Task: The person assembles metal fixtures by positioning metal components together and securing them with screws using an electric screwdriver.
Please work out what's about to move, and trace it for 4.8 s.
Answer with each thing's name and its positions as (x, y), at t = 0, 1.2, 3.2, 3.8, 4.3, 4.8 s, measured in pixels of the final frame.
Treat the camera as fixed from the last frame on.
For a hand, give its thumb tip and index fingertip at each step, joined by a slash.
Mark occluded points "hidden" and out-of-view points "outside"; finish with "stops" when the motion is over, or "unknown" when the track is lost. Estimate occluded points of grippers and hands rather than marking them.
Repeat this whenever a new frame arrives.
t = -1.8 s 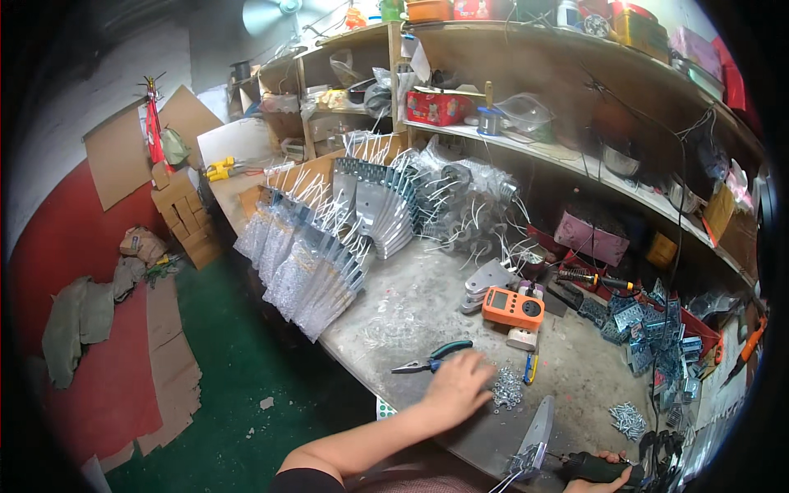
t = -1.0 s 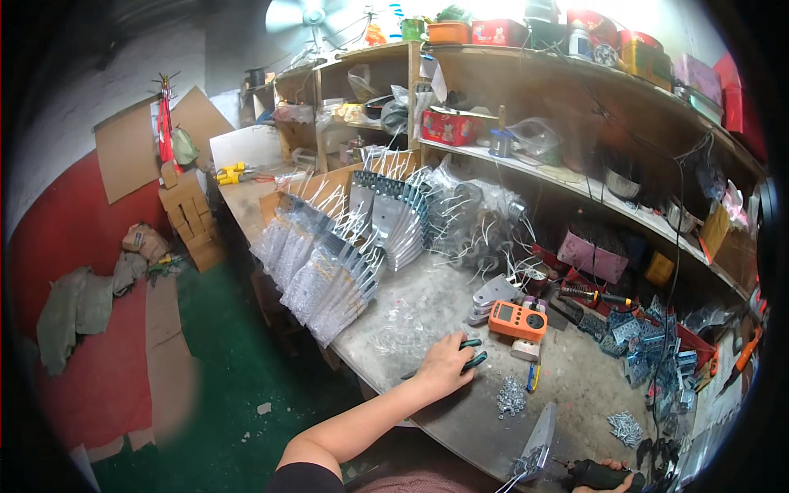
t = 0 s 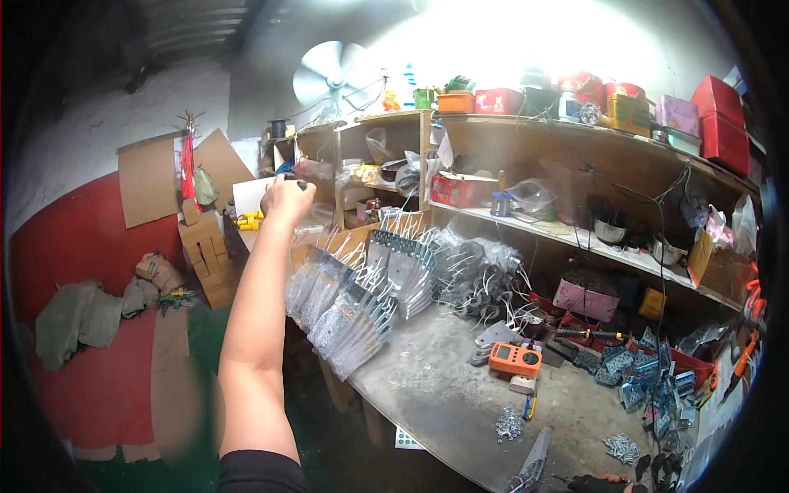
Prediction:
teal-handled needle-nose pliers: (296, 184) (290, 158) (532, 446) (539, 441) (536, 444) (550, 461)
left hand: (308, 185)/(296, 180) (310, 154)/(279, 135) (563, 447)/(565, 406) (570, 444)/(581, 413) (570, 437)/(579, 415) (562, 464)/(586, 432)

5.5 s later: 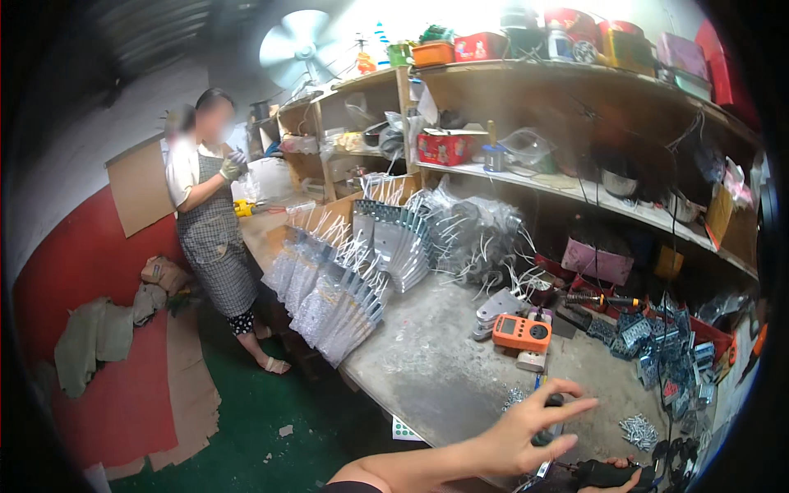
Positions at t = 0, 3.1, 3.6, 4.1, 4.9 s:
teal-handled needle-nose pliers: (549, 428) (458, 394) stops
wired metal plate with bracket attached: (540, 475) (411, 338) stops
left hand: (567, 437)/(588, 399) (424, 354)/(414, 328) stops

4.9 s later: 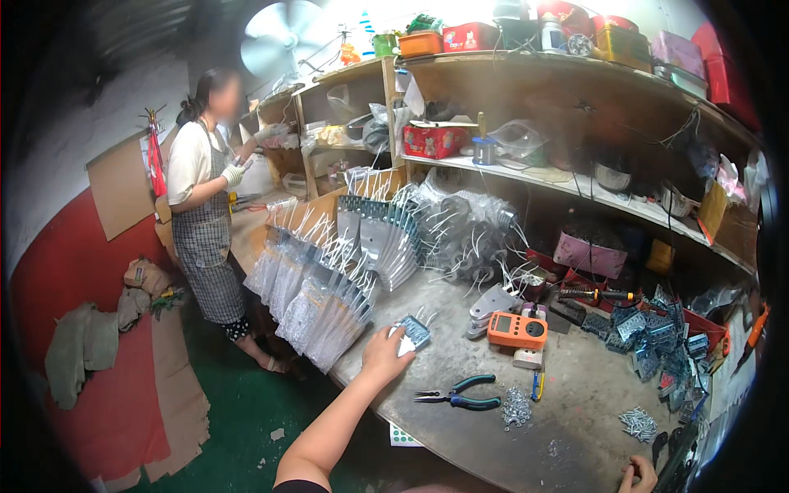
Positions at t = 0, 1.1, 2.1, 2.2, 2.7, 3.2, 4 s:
wired metal plate with bracket attached: (407, 338) (399, 340) (387, 334) stops
tapered metal plate with white wires: (493, 303) (493, 303) (481, 326) (489, 336) (575, 401) (576, 415) (579, 428)
perforated metal bracket: hidden hidden hidden hidden (561, 440) (579, 441) (583, 452)
left hand: (413, 355)/(403, 329) (435, 328)/(436, 302) (475, 307)/(485, 300) (482, 316)/(502, 310) (583, 382)/(583, 361) (576, 381)/(580, 381) (547, 413)/(552, 418)
right hand: (633, 468)/(638, 457) (612, 474)/(612, 462) (633, 329)/(632, 337) (635, 331)/(633, 339) (556, 455)/(553, 444) (579, 451)/(571, 438) (585, 465)/(577, 455)

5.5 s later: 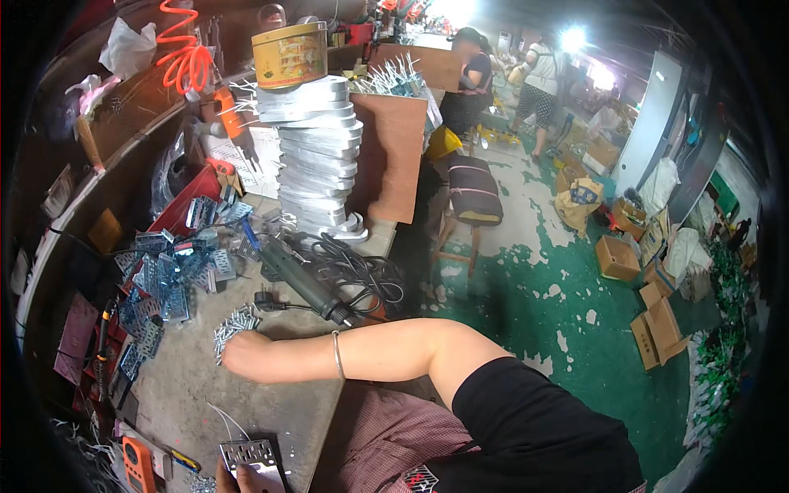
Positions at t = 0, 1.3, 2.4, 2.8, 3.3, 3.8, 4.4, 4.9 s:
tapered metal plate with white wires: (256, 475) (286, 469) (298, 466) (293, 466) (277, 461) (212, 463) (206, 467) (272, 477)
perforated metal bracket: (247, 454) (251, 444) (253, 433) (267, 434) (261, 437) (217, 456) (211, 460) (232, 456)
left hand: (241, 468)/(237, 460) (259, 462)/(249, 452) (269, 460)/(245, 448) (259, 453)/(260, 452) (253, 459)/(247, 456) (215, 480)/(210, 471) (213, 480)/(209, 477) (245, 459)/(231, 465)
right hand: (252, 367)/(246, 362) (248, 455)/(240, 447) (256, 457)/(244, 454) (289, 433)/(284, 428) (286, 443)/(284, 437) (245, 458)/(246, 438) (236, 462)/(229, 446) (310, 298)/(298, 261)

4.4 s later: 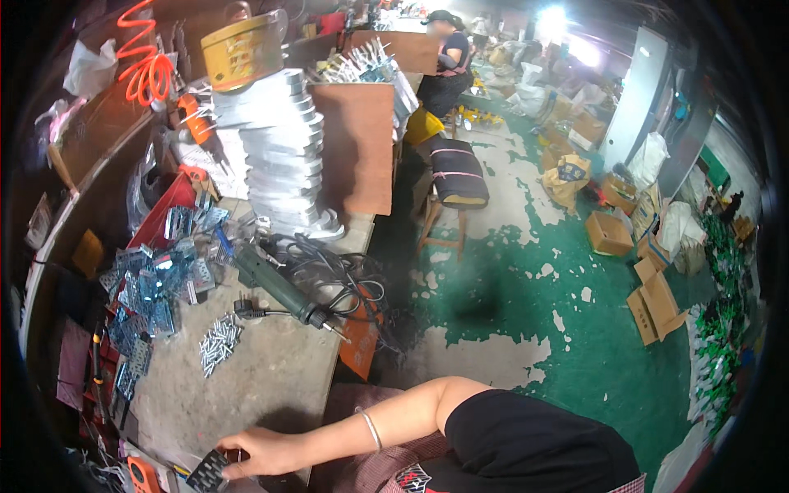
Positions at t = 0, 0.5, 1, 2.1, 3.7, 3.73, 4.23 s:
dark green electric screwdriver: (277, 286) (277, 286) (271, 286) (263, 376) stops
tapered metal plate with white wires: (205, 477) (268, 483) (269, 472) (267, 474) (273, 486) stops
perforated metal bracket: (208, 470) (228, 464) (238, 457) (235, 459) (238, 472) stops
left hand: (212, 490)/(208, 486) (240, 467)/(228, 473) outside (240, 480)/(232, 478) (247, 487)/(235, 479) (247, 487)/(237, 479) (252, 485)/(243, 476)
right hand: (230, 472)/(223, 455) (290, 300)/(274, 264) (266, 282)/(252, 272) (256, 335)/(247, 344) (249, 353)/(244, 356) stops

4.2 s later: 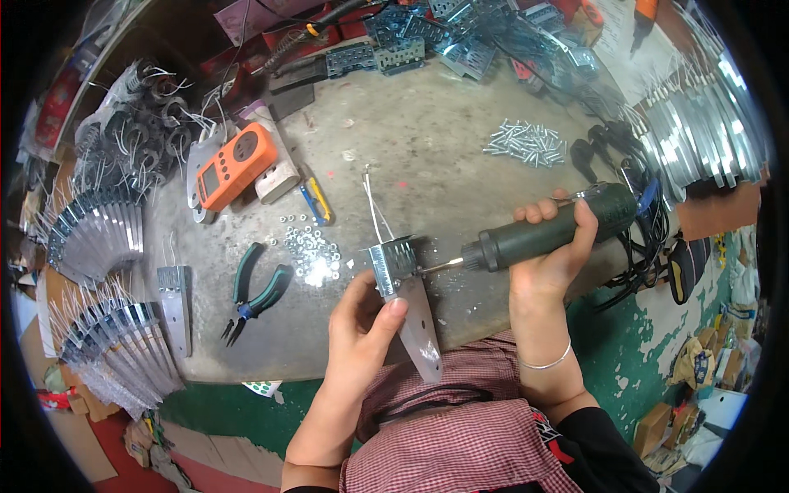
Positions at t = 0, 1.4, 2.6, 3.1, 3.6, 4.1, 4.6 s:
teal-handled needle-nose pliers: (249, 302) (249, 302) (249, 302) (249, 302) (259, 286) (306, 407) (405, 360)
dark green electric screwdriver: (551, 230) (543, 237) (542, 238) (538, 240) (545, 235) stops
tapered metal plate with white wires: (413, 314) (410, 274) (404, 279) stops
perforated metal bracket: (394, 264) (435, 317) (432, 331) (419, 333) (427, 327) stops
left hand: (404, 301)/(391, 273) (315, 332)/(309, 291) (406, 322)/(400, 318) (395, 328)/(390, 326) (265, 304)/(249, 284) (307, 455)/(288, 296) (362, 396)/(320, 253)
right hand: (584, 202)/(560, 196) (588, 198)/(561, 188) (587, 198)/(561, 194) (591, 202)/(562, 196) (589, 197)/(562, 186) (588, 200)/(560, 190) (580, 213)/(551, 210)

